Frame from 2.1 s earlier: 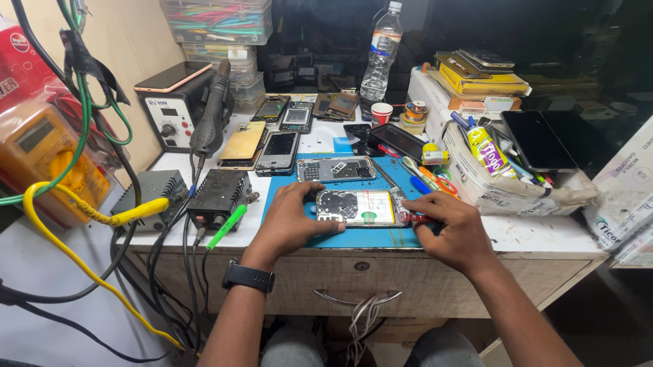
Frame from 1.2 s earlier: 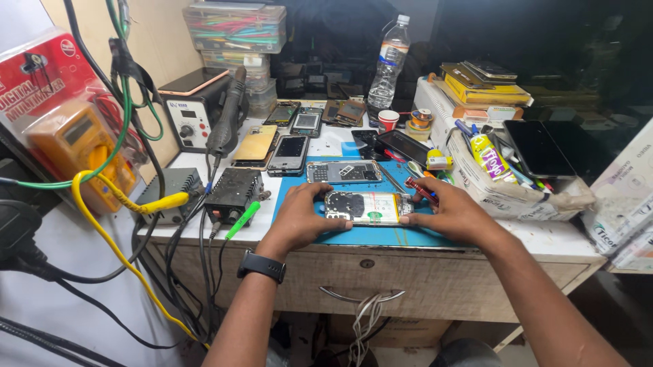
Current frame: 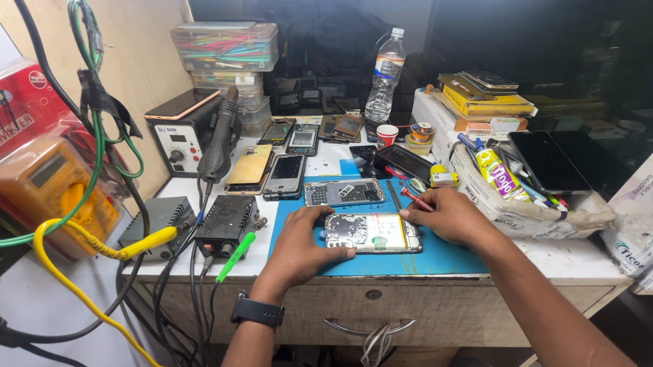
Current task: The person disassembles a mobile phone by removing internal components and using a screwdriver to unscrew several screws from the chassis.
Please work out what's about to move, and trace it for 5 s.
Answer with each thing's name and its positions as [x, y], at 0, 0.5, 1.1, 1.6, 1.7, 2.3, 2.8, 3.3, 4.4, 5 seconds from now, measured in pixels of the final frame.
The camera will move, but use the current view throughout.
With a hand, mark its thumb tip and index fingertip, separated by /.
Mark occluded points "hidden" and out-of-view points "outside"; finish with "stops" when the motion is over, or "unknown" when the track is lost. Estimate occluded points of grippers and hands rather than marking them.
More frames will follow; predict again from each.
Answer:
red precision screwdriver: [416, 200] [408, 182] [424, 202] [419, 203] [419, 202] [362, 181] [357, 170] [412, 212] [446, 173] [427, 190]
right hand: [404, 216]/[415, 217] [399, 204]/[416, 207] [409, 215]/[422, 213] [403, 222]/[413, 221] [407, 223]/[417, 220] [358, 196]/[362, 187] [355, 178]/[363, 176] [409, 224]/[414, 216] [435, 175]/[440, 167] [417, 194]/[444, 168]

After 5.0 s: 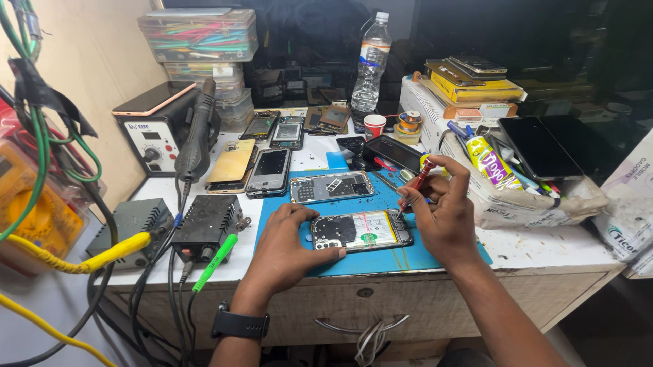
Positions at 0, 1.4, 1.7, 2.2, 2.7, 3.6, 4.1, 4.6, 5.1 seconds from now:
red precision screwdriver: [415, 185] [401, 190] [401, 191] [402, 191] [366, 167] [401, 187] [410, 182] [402, 193] [406, 187]
left hand: [341, 256]/[312, 218] [343, 257]/[313, 220] [343, 257]/[313, 220] [342, 258]/[313, 221] [340, 256]/[313, 219] [342, 254]/[312, 215] [342, 252]/[318, 207] stops
right hand: [405, 189]/[432, 161] [400, 192]/[410, 163] [396, 193]/[409, 162] [395, 199]/[413, 165] [359, 181]/[364, 172] [402, 199]/[406, 193] [408, 193]/[407, 188] [407, 203]/[398, 194] [411, 198]/[404, 190]

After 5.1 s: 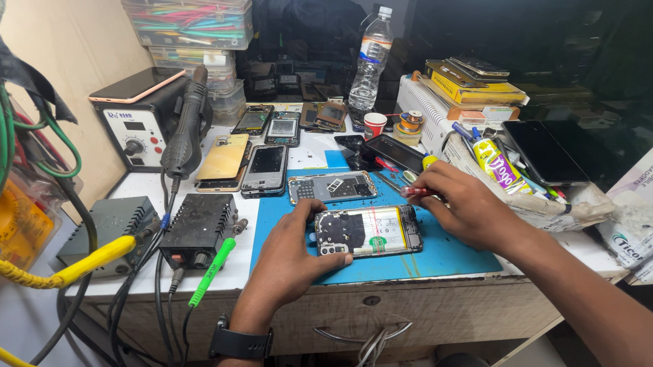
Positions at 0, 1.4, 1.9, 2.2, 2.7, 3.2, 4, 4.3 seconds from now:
red precision screwdriver: [416, 192] [419, 241] [435, 201] [452, 213] [446, 218] [454, 217] [447, 221] [458, 217]
right hand: [422, 203]/[414, 194] [431, 250]/[417, 236] [445, 212]/[433, 210] [448, 211]/[478, 184] [438, 217]/[469, 191] [446, 217]/[479, 193] [438, 221]/[470, 196] [449, 213]/[486, 194]

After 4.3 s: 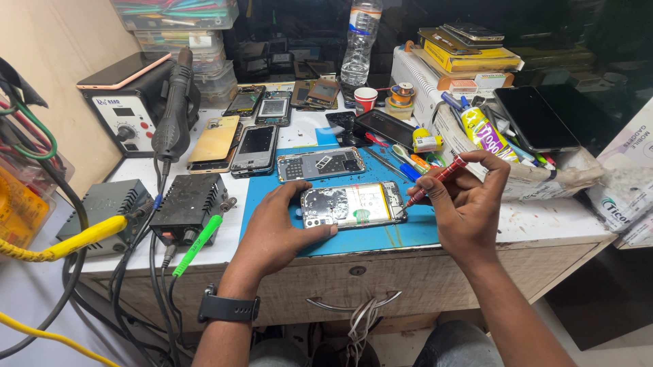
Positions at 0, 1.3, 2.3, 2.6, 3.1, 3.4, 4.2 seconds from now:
red precision screwdriver: [435, 182] [430, 188] [427, 188] [424, 189] [415, 189] [410, 224] [440, 170]
right hand: [427, 179]/[462, 158] [423, 185]/[455, 162] [421, 184]/[453, 163] [417, 188]/[450, 164] [401, 209]/[410, 174] [394, 223]/[406, 213] [415, 189]/[471, 136]

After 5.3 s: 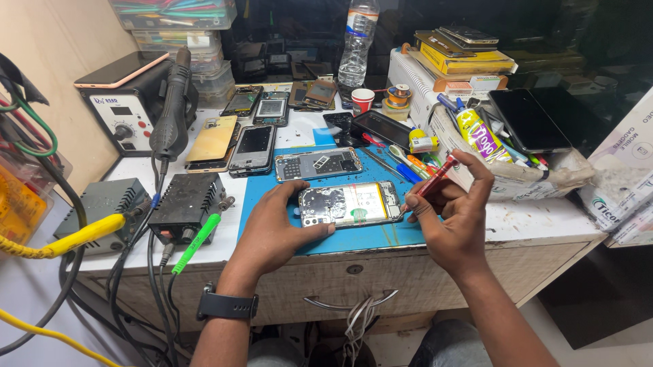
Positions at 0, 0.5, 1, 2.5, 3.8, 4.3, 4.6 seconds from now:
red precision screwdriver: [431, 183] [428, 183] [422, 180] [423, 187] [430, 182] [423, 189] [419, 191]
right hand: [411, 198]/[454, 156] [410, 194]/[450, 157] [406, 192]/[445, 155] [405, 202]/[443, 161] [411, 189]/[453, 162] [406, 201]/[445, 166] [403, 202]/[440, 168]

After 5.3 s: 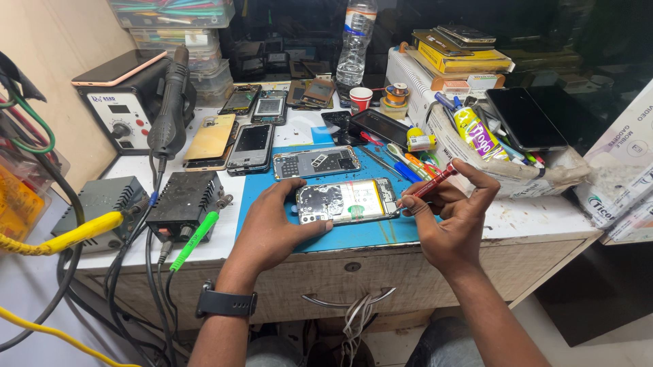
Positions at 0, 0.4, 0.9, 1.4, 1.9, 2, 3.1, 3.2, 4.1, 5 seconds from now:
red precision screwdriver: [428, 186] [426, 186] [423, 189] [421, 189] [425, 185] [425, 185] [422, 184] [421, 184] [417, 180] [402, 173]
right hand: [408, 197]/[452, 166] [405, 197]/[450, 167] [406, 200]/[446, 167] [404, 200]/[443, 168] [406, 196]/[448, 166] [407, 194]/[449, 165] [403, 195]/[445, 165] [404, 195]/[446, 165] [399, 195]/[438, 158] [389, 190]/[414, 147]

